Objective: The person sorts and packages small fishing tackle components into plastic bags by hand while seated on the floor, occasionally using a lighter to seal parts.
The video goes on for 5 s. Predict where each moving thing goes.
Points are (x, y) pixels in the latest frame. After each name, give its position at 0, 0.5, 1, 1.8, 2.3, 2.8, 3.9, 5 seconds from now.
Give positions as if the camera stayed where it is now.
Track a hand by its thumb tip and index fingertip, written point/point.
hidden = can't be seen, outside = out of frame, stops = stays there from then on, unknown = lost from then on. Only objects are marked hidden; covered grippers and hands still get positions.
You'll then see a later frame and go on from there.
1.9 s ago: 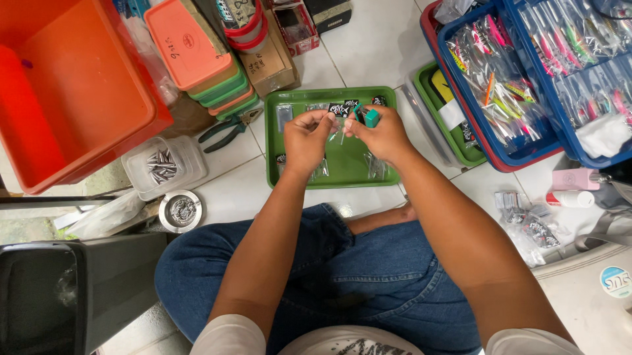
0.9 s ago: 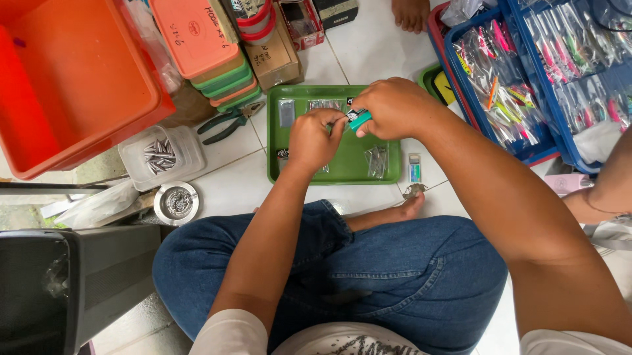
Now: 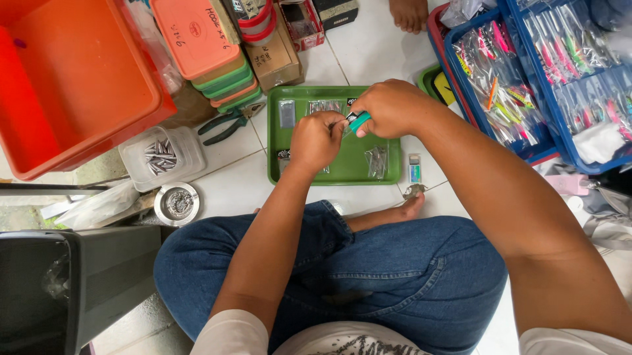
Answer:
teal stapler: (358, 120) (356, 125) (360, 126) (357, 127) (357, 134) (356, 141) stops
small clear hook bag with black label: (349, 121) (344, 128) (346, 126) (344, 128) (345, 137) (345, 144) (341, 156) (341, 156)
left hand: (342, 125)/(346, 124) (356, 139)/(349, 134) (345, 138)/(346, 126) (339, 131)/(345, 130) (343, 139)/(346, 139) (343, 145)/(346, 143) (345, 155)/(346, 147) (345, 151)/(346, 148)
right hand: (357, 137)/(358, 122) (356, 139)/(356, 130) (363, 140)/(357, 121) (362, 141)/(362, 124) (355, 144)/(355, 130) (353, 151)/(353, 139) (352, 153)/(352, 144) (357, 152)/(355, 143)

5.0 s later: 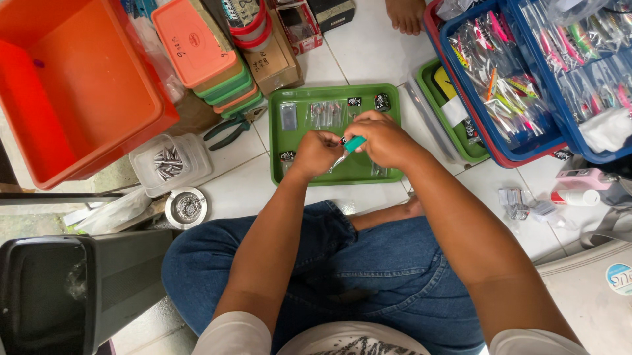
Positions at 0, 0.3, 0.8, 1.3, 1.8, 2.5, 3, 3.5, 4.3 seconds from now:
teal stapler: (354, 144) (354, 144) (373, 112) (373, 116) (370, 116) (436, 141) (408, 151) (406, 149) (424, 137)
small clear hook bag with black label: (341, 155) (339, 154) (337, 135) (339, 128) (333, 120) (347, 131) (403, 163) (394, 158) (381, 153)
left hand: (344, 150)/(346, 147) (343, 151)/(344, 147) (335, 134)/(337, 129) (339, 125)/(340, 121) (331, 121)/(331, 114) (345, 131)/(345, 126) (403, 165)/(401, 164) (394, 158)/(390, 159) (379, 150)/(375, 153)
right hand: (357, 151)/(354, 142) (358, 152)/(355, 145) (366, 118)/(381, 102) (353, 124)/(354, 114) (385, 99)/(366, 111) (443, 125)/(427, 140) (414, 135)/(409, 145) (400, 145)/(401, 137) (431, 133)/(428, 131)

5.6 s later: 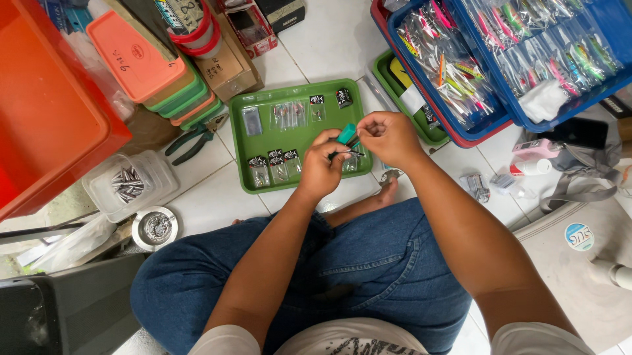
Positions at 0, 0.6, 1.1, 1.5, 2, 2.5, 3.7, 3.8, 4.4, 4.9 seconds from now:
left hand: (350, 153)/(350, 151) (347, 148)/(347, 149) (344, 146)/(343, 146) stops
right hand: (360, 132)/(359, 128) (361, 129)/(357, 124) (355, 129)/(351, 121) (355, 125)/(355, 121) (356, 127)/(354, 121) (355, 127)/(354, 121) (353, 122)/(353, 113) (352, 123)/(352, 116) (358, 122)/(356, 120) (355, 125)/(357, 120)

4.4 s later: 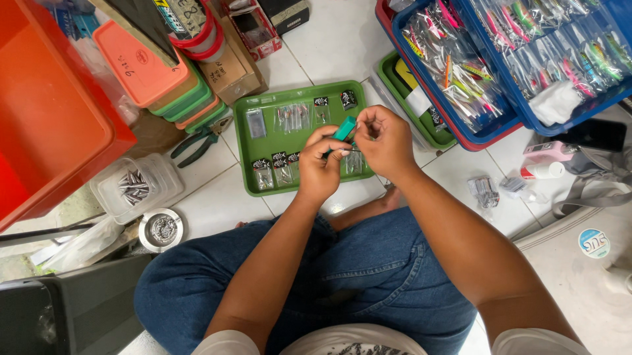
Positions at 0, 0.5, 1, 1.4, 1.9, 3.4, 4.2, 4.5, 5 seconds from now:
teal stapler: (346, 130) (345, 131) (347, 131) (342, 126) (341, 129) (349, 58) hidden hidden hidden
small clear hook bag with black label: (351, 153) (351, 155) (353, 158) (345, 152) (344, 156) (325, 133) (330, 129) (333, 126) (328, 126)
left hand: (347, 146)/(349, 148) (348, 147)/(348, 149) (349, 147)/(352, 150) (343, 145)/(343, 147) (349, 148)/(347, 151) (322, 131)/(320, 133) (333, 128)/(332, 123) (324, 125)/(325, 122) (317, 122)/(320, 122)
right hand: (361, 126)/(359, 124) (358, 129)/(360, 124) (362, 129)/(362, 126) (346, 130)/(362, 124) (339, 132)/(347, 130) (347, 68)/(359, 51) (334, 124)/(337, 120) (334, 121)/(336, 120) (347, 113)/(344, 117)

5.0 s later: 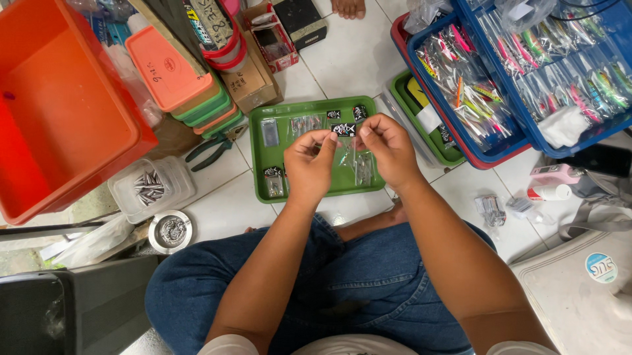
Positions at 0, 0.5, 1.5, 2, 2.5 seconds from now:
right hand: (364, 127)/(360, 131) (355, 134)/(357, 136) stops

